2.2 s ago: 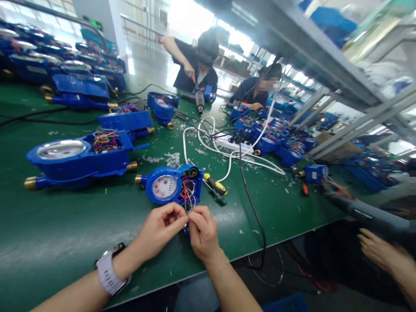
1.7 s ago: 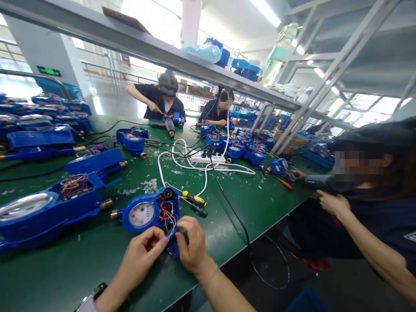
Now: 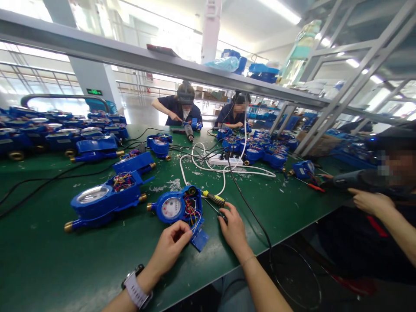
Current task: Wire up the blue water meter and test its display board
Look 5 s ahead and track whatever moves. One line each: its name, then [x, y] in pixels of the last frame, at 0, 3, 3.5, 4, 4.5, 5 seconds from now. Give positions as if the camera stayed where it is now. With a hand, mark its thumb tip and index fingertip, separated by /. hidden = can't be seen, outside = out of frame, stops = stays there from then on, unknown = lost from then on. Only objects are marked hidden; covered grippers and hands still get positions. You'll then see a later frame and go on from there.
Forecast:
blue-handled wire cutters: hidden hidden hidden [288, 191] [235, 245] [240, 250]

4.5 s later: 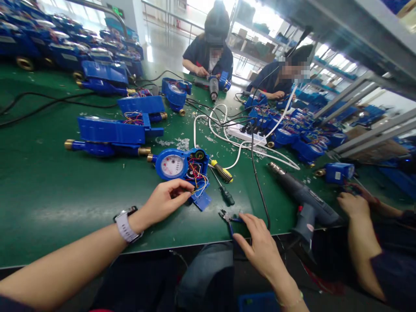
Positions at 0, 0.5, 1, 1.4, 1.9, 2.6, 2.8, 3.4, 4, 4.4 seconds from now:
blue-handled wire cutters: [229, 222] [234, 229] [221, 212] [211, 206] [211, 207] [214, 207] [227, 207] [243, 228] [247, 219] [242, 204]
left hand: [192, 194]/[194, 190] [190, 194]/[196, 192] [195, 193]/[195, 195] [195, 194]/[196, 196] [195, 194]/[196, 197] [195, 194]/[196, 198] [195, 194]/[196, 197] [181, 181]/[181, 184] [187, 187]/[191, 177] [180, 180]/[182, 170]
right hand: [236, 231]/[239, 215] [238, 239]/[235, 219] [224, 218]/[216, 201] [213, 209]/[208, 193] [212, 208]/[205, 197] [209, 206]/[205, 201] [220, 209]/[221, 201] [235, 234]/[239, 238] [243, 223]/[241, 218] [239, 208]/[239, 202]

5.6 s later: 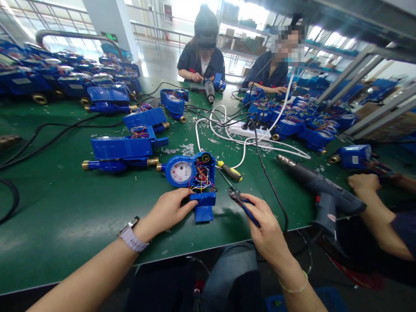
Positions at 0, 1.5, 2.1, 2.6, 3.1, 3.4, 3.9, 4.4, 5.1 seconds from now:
blue-handled wire cutters: [242, 205] [215, 196] [211, 200] [211, 204] [222, 202] [220, 221] [207, 199] [193, 194] [199, 187]
left hand: [197, 201]/[194, 201] [192, 194]/[190, 204] [190, 195]/[186, 206] [191, 196]/[184, 208] [186, 191]/[185, 202] [190, 204]/[196, 202] [191, 206]/[195, 206] [186, 203]/[191, 203] [188, 206]/[194, 197]
right hand: [246, 212]/[236, 204] [225, 203]/[218, 201] [221, 206]/[219, 207] [222, 211]/[220, 214] [225, 210]/[225, 206] [228, 232]/[217, 211] [218, 202]/[205, 191] [206, 193]/[192, 188] [213, 181]/[200, 180]

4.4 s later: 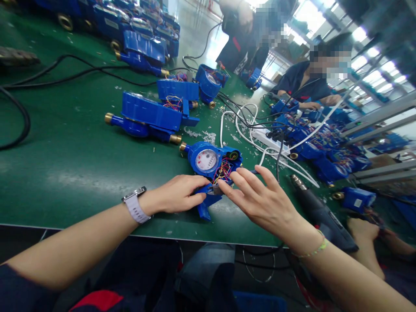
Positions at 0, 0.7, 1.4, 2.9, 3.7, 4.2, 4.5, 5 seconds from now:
blue-handled wire cutters: [220, 188] [225, 182] [222, 182] [232, 183] [223, 183] [220, 185] [226, 185] [237, 195]
left hand: [206, 194]/[208, 195] [204, 196]/[211, 189] [206, 187]/[216, 178] [204, 182]/[213, 176] [206, 185]/[214, 177] [206, 189]/[214, 179] [206, 188]/[214, 178] [209, 186]/[212, 181]
right hand: [234, 192]/[221, 182] [242, 182]/[227, 176] [238, 183]/[224, 173] [231, 187]/[220, 180] [235, 180]/[222, 172] [231, 183]/[221, 177] [232, 186]/[222, 179] [239, 196]/[234, 180]

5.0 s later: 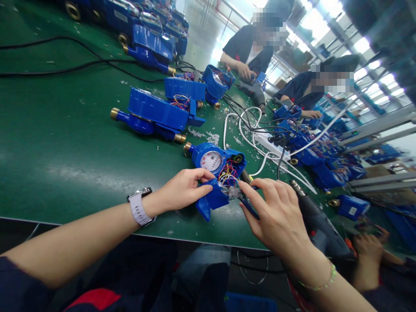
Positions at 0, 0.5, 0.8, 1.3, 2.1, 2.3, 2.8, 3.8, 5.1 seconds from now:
blue-handled wire cutters: [241, 198] [230, 196] [232, 197] [232, 196] [228, 194] [228, 193] [243, 216] [233, 220] [230, 208]
left hand: [214, 188]/[216, 183] [218, 193]/[216, 186] [218, 192]/[218, 183] [219, 193]/[220, 183] [218, 195]/[218, 186] [219, 196]/[221, 188] [214, 194]/[213, 189] [210, 199]/[210, 189] [212, 199]/[211, 190]
right hand: [244, 200]/[239, 183] [236, 201]/[233, 183] [236, 201]/[235, 182] [236, 201]/[234, 186] [233, 200]/[229, 187] [232, 199]/[229, 188] [240, 223]/[240, 206] [233, 227]/[236, 216] [231, 212]/[232, 205]

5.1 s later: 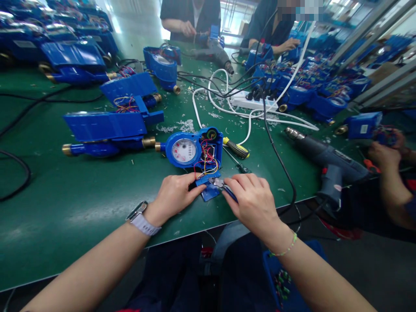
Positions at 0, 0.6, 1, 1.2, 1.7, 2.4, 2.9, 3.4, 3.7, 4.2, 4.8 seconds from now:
blue-handled wire cutters: [224, 186] [221, 184] [226, 181] [227, 184] [251, 197] [232, 186] [234, 186] [237, 184] [234, 181] stops
right hand: [226, 189]/[225, 182] [227, 186]/[224, 180] [223, 186]/[224, 177] [224, 188]/[224, 179] [244, 202]/[242, 193] [232, 189]/[234, 180] [234, 188]/[233, 183] [236, 189]/[235, 179] [235, 185]/[234, 178] [234, 184]/[234, 177] [237, 186]/[238, 180]

